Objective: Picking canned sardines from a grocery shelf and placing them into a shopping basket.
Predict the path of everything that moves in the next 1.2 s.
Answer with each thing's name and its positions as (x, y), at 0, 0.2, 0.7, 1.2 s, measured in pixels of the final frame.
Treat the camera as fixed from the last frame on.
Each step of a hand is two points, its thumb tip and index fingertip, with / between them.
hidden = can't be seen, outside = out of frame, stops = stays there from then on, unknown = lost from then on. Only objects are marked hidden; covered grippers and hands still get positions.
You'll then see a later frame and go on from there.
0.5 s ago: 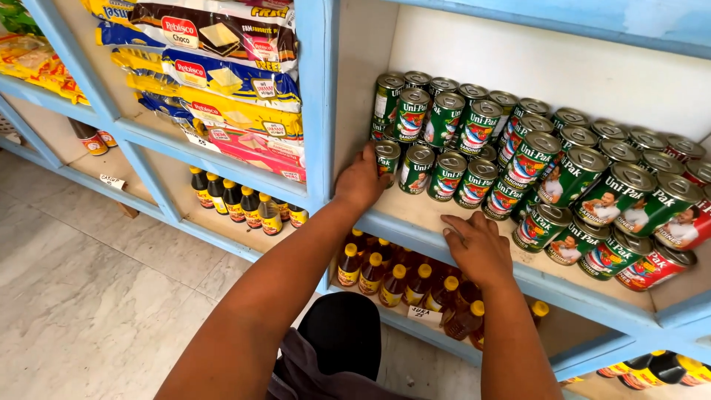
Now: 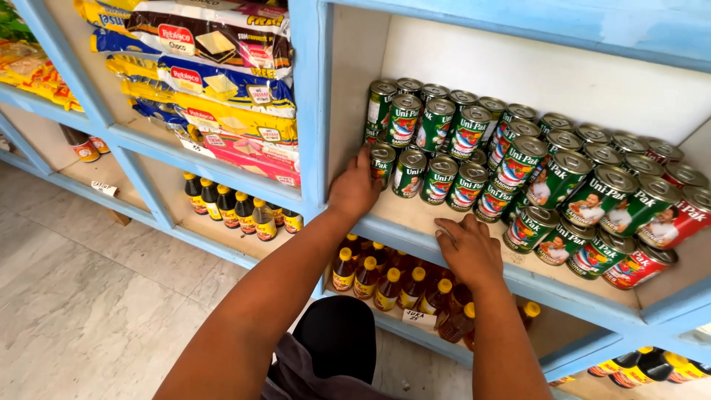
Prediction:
left hand: (381, 184)/(362, 145) (378, 182)/(369, 147) (377, 179)/(373, 147) (380, 195)/(379, 177)
right hand: (440, 237)/(439, 223) (439, 237)/(437, 223) (439, 237)/(438, 225) (447, 252)/(455, 240)

